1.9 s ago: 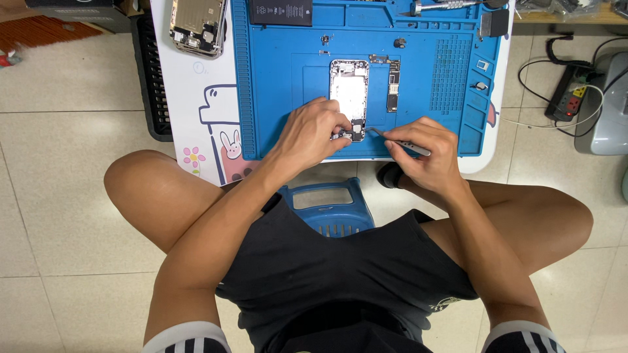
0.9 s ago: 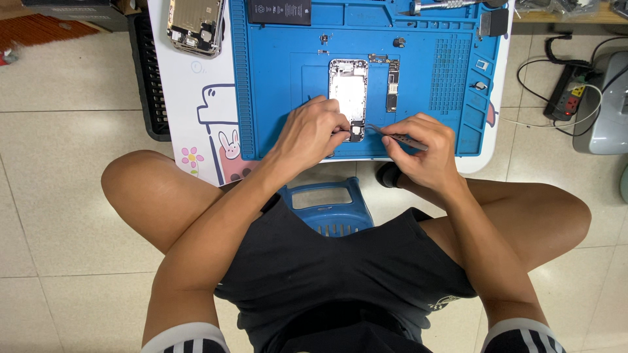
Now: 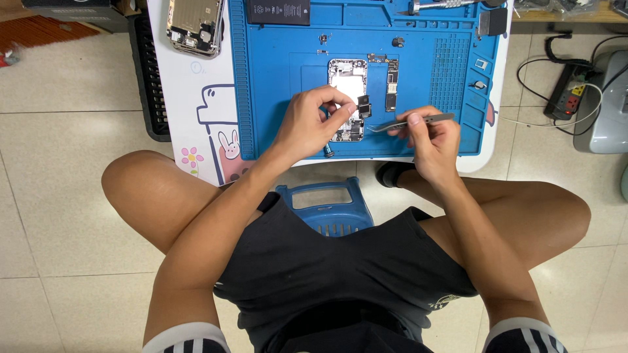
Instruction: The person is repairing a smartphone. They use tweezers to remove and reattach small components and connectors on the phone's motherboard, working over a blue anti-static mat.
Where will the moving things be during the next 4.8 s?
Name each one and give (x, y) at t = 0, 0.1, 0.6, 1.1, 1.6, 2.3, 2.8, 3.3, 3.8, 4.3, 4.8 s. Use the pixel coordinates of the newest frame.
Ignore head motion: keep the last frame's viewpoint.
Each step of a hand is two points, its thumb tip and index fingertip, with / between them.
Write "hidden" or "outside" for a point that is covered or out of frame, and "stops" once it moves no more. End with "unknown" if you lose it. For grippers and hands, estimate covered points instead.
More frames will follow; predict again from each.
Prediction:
curved metal tweezers: (412, 122) (427, 124) (418, 124) (398, 128) (404, 120) (414, 117) (415, 131) (399, 166) (391, 172) (422, 176) (426, 126)
small black speaker module: (363, 107) (367, 111) (377, 123) (362, 124) (358, 116) (363, 112) (367, 118) (364, 118) (360, 133) stops
left hand: (351, 107)/(354, 106) (355, 110)/(359, 108) (368, 124)/(372, 117) (362, 119)/(364, 110) (353, 117)/(355, 98) (356, 126)/(357, 100) (357, 122)/(360, 105) (349, 121)/(362, 103) (361, 144)/(365, 117) (359, 145)/(352, 132) (360, 141)/(355, 127)
right hand: (412, 112)/(398, 120) (428, 106)/(404, 127) (379, 123)/(382, 121) (356, 127)/(360, 126) (366, 116)/(365, 120) (374, 111)/(375, 120) (369, 118)/(375, 115) (380, 124)/(379, 123) (374, 132)/(369, 135) (397, 149)/(372, 135) (421, 114)/(402, 115)

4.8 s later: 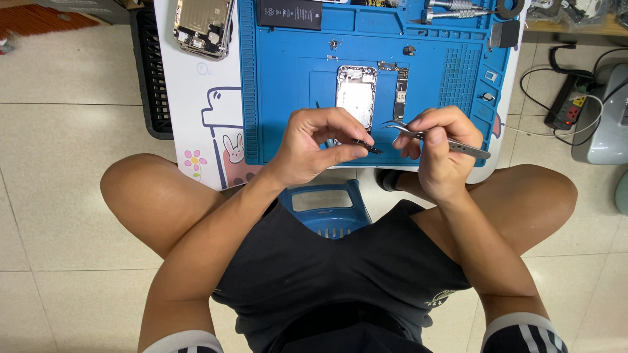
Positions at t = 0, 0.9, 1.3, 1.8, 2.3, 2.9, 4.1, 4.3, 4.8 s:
curved metal tweezers: (438, 141) (409, 158) (411, 169) (410, 181) (405, 178) (399, 181) (427, 166) (427, 166) (432, 140)
small black speaker module: (367, 146) (368, 138) (373, 142) (370, 154) (370, 151) (367, 153) (371, 154) (372, 154) (376, 137)
left hand: (371, 155)/(366, 140) (364, 145)/(367, 117) (364, 151)/(371, 123) (364, 159)/(373, 135) (363, 161)/(373, 135) (363, 156)/(371, 128) (367, 151)/(370, 136) (368, 151)/(370, 135) (372, 135)/(375, 124)
right hand: (434, 129)/(414, 128) (377, 149)/(377, 151) (384, 154)/(378, 158) (382, 164)/(378, 174) (378, 154)/(376, 172) (370, 159)/(372, 177) (375, 156)/(394, 172) (375, 157)/(394, 173) (384, 136)/(405, 138)

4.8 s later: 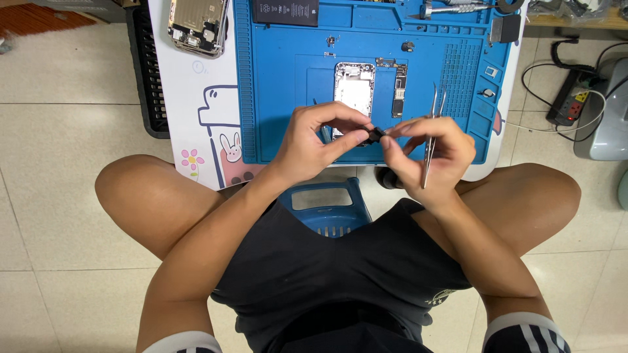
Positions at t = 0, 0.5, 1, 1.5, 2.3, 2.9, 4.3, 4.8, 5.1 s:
curved metal tweezers: (432, 137) (428, 123) (412, 124) (397, 120) (410, 113) (397, 127) (389, 120) stops
small black speaker module: (375, 135) (385, 137) (374, 134) (366, 131) (375, 134) (365, 137) stops
left hand: (370, 133)/(373, 121) (355, 127)/(356, 121) (353, 133)/(354, 131) (356, 132)/(355, 132) (354, 128)/(358, 129) stops
right hand: (382, 134)/(404, 136) (393, 132)/(400, 119) (384, 128)/(388, 114) (377, 128)/(376, 110) (386, 126)/(387, 105) (378, 132)/(377, 123) stops

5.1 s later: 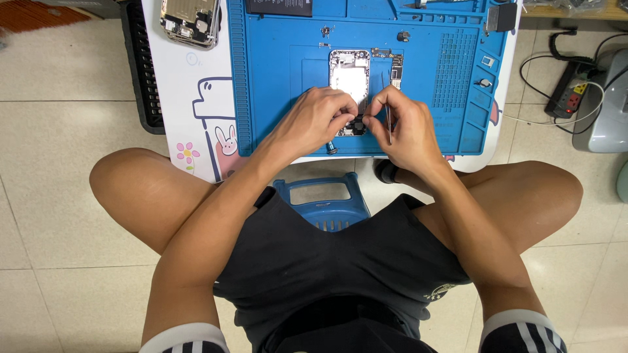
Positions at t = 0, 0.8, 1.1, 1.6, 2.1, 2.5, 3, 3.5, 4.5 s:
curved metal tweezers: (388, 111) (387, 111) (388, 111) (395, 109) (400, 104) (416, 100) (437, 101) (447, 101) (455, 103)
small black speaker module: (359, 126) (359, 125) (358, 124) (361, 122) (364, 121) (377, 118) (390, 117) (397, 118) (406, 117)
right hand: (371, 120)/(376, 114) (371, 121)/(375, 116) (370, 121)/(375, 117) (374, 118)/(380, 110) (376, 115)/(384, 107) (385, 111)/(398, 105) (402, 108)/(420, 104) (409, 107)/(430, 103) (418, 107)/(435, 103)

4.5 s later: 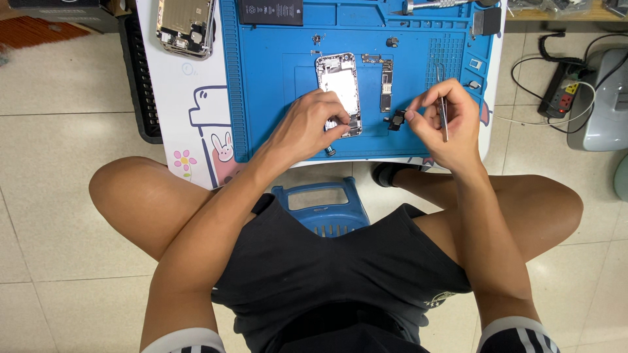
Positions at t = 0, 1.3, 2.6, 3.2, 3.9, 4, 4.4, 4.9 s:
curved metal tweezers: (443, 105) (424, 115) (437, 112) (461, 118) (442, 119) (442, 120) (437, 117) (423, 118)
left hand: (343, 129)/(344, 128) (342, 124)/(341, 127) (351, 134)/(349, 112) (380, 178)/(385, 139) (378, 178)/(387, 136) stops
right hand: (407, 110)/(424, 105) (399, 119)/(408, 113) (411, 99)/(418, 100) (450, 96)/(438, 92) (427, 109)/(424, 105) (426, 110)/(426, 106) (422, 112)/(421, 105) (414, 120)/(414, 115)

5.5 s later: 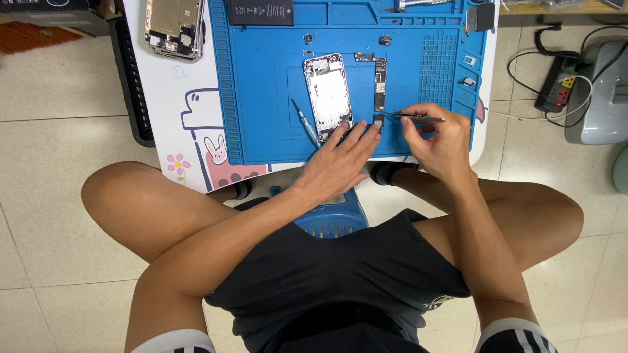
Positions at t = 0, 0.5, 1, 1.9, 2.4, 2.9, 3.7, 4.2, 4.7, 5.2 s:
curved metal tweezers: (413, 117) (412, 116) (413, 116) (422, 115) (418, 119) (408, 121) (415, 117) (416, 117) (426, 116) (473, 107)
left hand: (369, 174)/(378, 135) (369, 173)/(379, 135) (368, 172)/(379, 135) (368, 171)/(380, 135) (365, 170)/(379, 135) (364, 171)/(376, 137) (361, 169)/(376, 137) (361, 171)/(374, 137) (364, 171)/(376, 138) (343, 151)/(339, 137)
right hand: (404, 118)/(405, 112) (405, 118)/(405, 113) (404, 117)/(404, 112) (413, 116)/(413, 111) (406, 120)/(405, 115) (398, 123)/(396, 117) (404, 119)/(403, 114) (405, 117)/(404, 114) (411, 118)/(412, 111) (459, 108)/(461, 98)

